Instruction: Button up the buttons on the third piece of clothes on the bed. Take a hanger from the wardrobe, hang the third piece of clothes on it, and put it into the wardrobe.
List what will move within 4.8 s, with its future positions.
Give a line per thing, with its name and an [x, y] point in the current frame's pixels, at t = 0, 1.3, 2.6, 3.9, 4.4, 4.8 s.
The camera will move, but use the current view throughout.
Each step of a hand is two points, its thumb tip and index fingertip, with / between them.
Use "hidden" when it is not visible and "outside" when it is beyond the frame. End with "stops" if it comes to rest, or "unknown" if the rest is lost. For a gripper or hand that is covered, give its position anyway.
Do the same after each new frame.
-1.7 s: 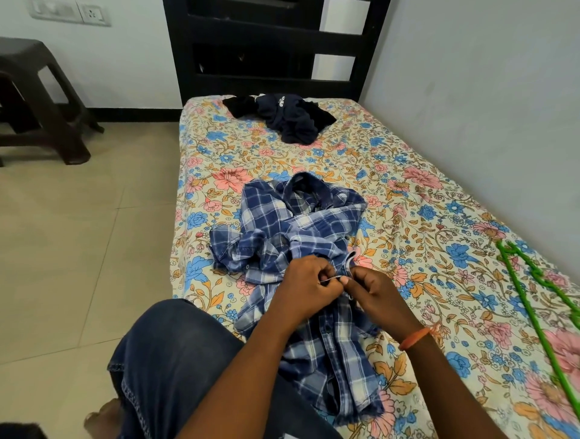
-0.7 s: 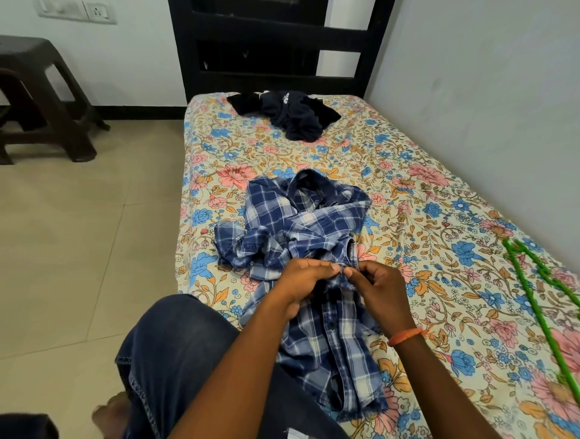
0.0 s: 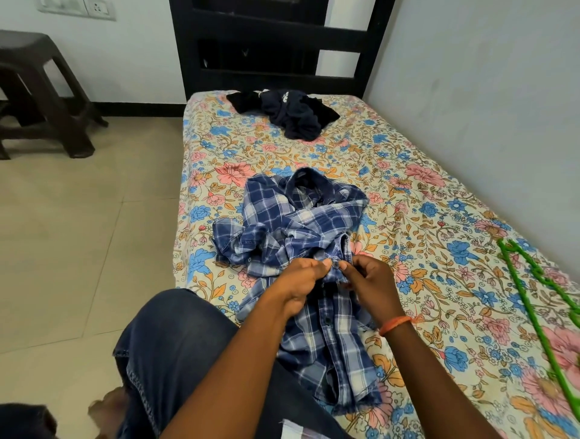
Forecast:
blue plaid shirt: [306, 250] [316, 266] [305, 261] [313, 219] [306, 213] [302, 208]
green plastic hanger: [542, 303] [563, 322] [322, 199] [384, 75] [391, 40] [354, 67]
left hand: [330, 266]/[331, 272] [428, 315]/[429, 299] [278, 205]/[281, 201] [310, 95]/[293, 107] [312, 71]/[291, 84] [311, 27]/[289, 53]
right hand: [340, 262]/[350, 280] [492, 321]/[495, 320] [310, 183]/[327, 184] [420, 60]/[409, 67] [423, 32]/[416, 33] [376, 62]/[379, 51]

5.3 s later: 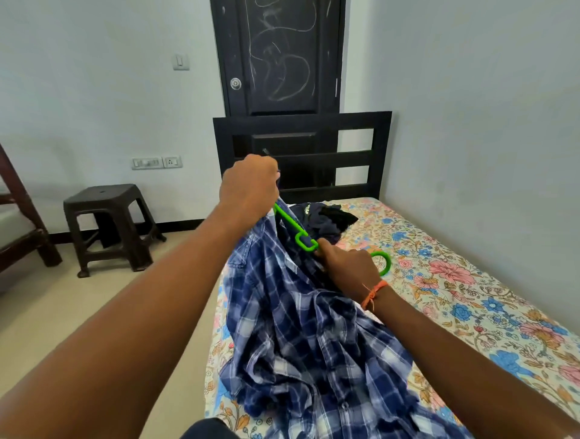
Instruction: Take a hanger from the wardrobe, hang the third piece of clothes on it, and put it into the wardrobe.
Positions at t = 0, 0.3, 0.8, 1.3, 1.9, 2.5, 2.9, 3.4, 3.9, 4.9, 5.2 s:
blue plaid shirt: [299, 339] [304, 336] [319, 322] [332, 318] [338, 378] [321, 395] [316, 380] [317, 382] [314, 385] [311, 411] [318, 417]
green plastic hanger: [308, 244] [305, 266] [371, 263] [373, 262] [385, 291] [373, 334] [366, 338] stops
left hand: [271, 173]/[268, 180] [271, 186]/[276, 185] [290, 263]/[278, 254] [317, 301]/[311, 313] [273, 386]/[258, 389] [259, 382]/[256, 376] [372, 351]/[370, 361] [383, 370]/[370, 374] [374, 365]/[359, 368] [298, 359]/[300, 364] [313, 366]/[313, 368]
right hand: [319, 258]/[322, 241] [331, 275]/[322, 261] [329, 215]/[329, 211] [343, 201]/[340, 201] [352, 271]/[364, 257] [380, 318]/[381, 316] [383, 359]/[387, 364] [382, 362]/[378, 352] [390, 340]/[389, 330] [317, 395]/[318, 384] [338, 395]/[335, 389]

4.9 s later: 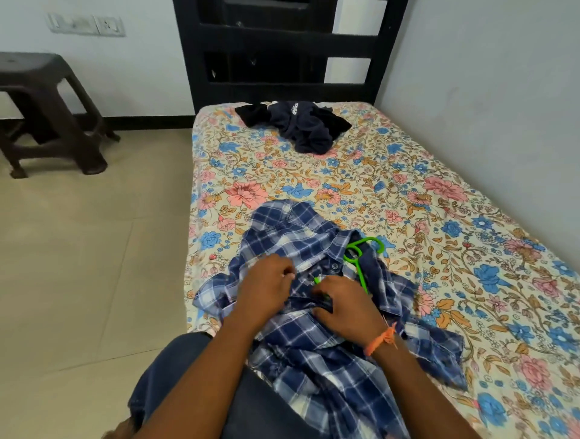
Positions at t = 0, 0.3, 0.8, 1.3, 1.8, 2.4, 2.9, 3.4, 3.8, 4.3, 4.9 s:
blue plaid shirt: [304, 321] [309, 325] [305, 323] [304, 323] [303, 324] [302, 325] [302, 328] [308, 329] [319, 327] [325, 322] [318, 323]
left hand: [291, 273]/[293, 277] [305, 278]/[305, 280] [310, 278]/[314, 284] [320, 279]/[318, 292] [322, 281]/[321, 292] [319, 282]/[321, 287] [325, 291]/[321, 294] [311, 294]/[301, 301] [331, 261]/[326, 267] [334, 272]/[334, 271] [341, 269]/[340, 283]
right hand: [311, 307]/[312, 296] [332, 306]/[329, 301] [331, 293]/[325, 297] [325, 291]/[322, 284] [326, 291]/[328, 286] [326, 288]/[326, 287] [327, 287]/[324, 289] [349, 304]/[346, 295] [362, 292]/[357, 287] [364, 290]/[365, 292] [350, 282]/[346, 274]

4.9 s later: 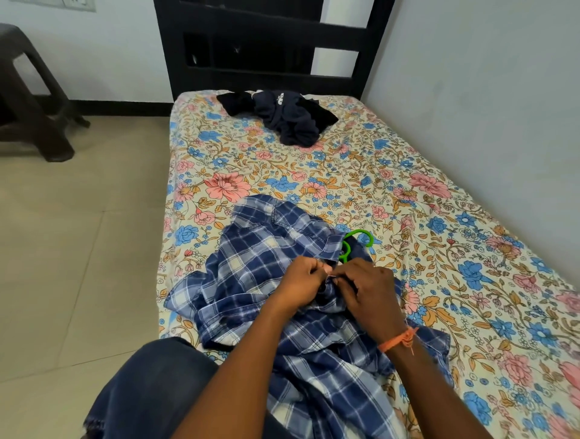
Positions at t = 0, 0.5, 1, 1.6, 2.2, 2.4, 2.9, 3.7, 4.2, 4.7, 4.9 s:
blue plaid shirt: [304, 324] [304, 322] [304, 321] [305, 321] [305, 322] [306, 321] [310, 324] [311, 334] [314, 319] [165, 206] outside
green plastic hanger: [345, 249] [345, 249] [345, 249] [345, 249] [345, 249] [345, 249] [345, 249] [345, 251] [336, 208] [184, 66] outside
left hand: [328, 267]/[327, 282] [324, 267]/[324, 282] [325, 269]/[328, 278] [328, 266]/[330, 269] [328, 261]/[332, 267] [329, 265]/[332, 267] [326, 266]/[327, 267] [329, 282]/[328, 283] [312, 235]/[285, 221] [160, 30]/[130, 45] outside
right hand: [338, 281]/[333, 272] [339, 275]/[333, 265] [337, 272]/[329, 263] [334, 274]/[332, 265] [335, 263]/[334, 268] [336, 266]/[335, 275] [339, 264]/[342, 277] [361, 240]/[369, 234] [337, 161]/[334, 169] outside/[164, 2] outside

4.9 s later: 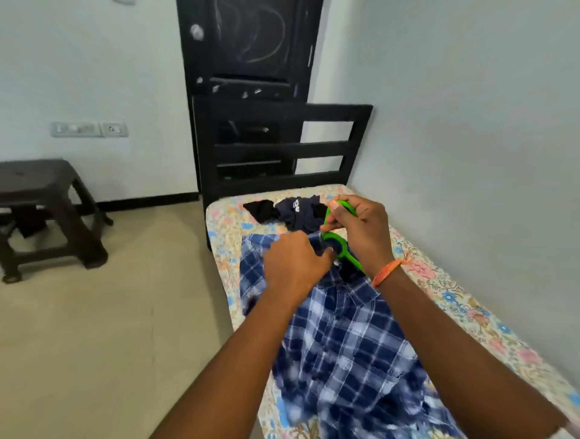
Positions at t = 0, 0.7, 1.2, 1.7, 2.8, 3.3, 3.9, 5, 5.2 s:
blue plaid shirt: [340, 335] [352, 128] hidden hidden hidden hidden hidden hidden hidden
green plastic hanger: [335, 243] outside hidden hidden hidden hidden hidden hidden hidden
left hand: [335, 245]/[306, 256] outside unknown
right hand: [333, 204]/[328, 212] outside unknown

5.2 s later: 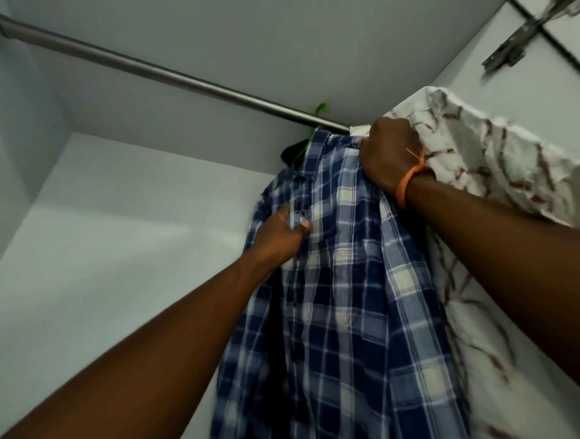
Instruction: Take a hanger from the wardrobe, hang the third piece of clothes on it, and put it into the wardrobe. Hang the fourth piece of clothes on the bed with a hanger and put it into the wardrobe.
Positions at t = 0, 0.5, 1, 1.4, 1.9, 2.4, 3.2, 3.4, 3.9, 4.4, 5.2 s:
blue plaid shirt: [335, 290] [405, 334] outside outside outside outside outside hidden hidden hidden hidden
green plastic hanger: [314, 129] [373, 106] outside hidden hidden hidden hidden hidden hidden hidden hidden
left hand: [308, 218]/[293, 202] [360, 228]/[335, 209] outside unknown
right hand: [369, 140]/[378, 143] [429, 158]/[426, 122] outside unknown

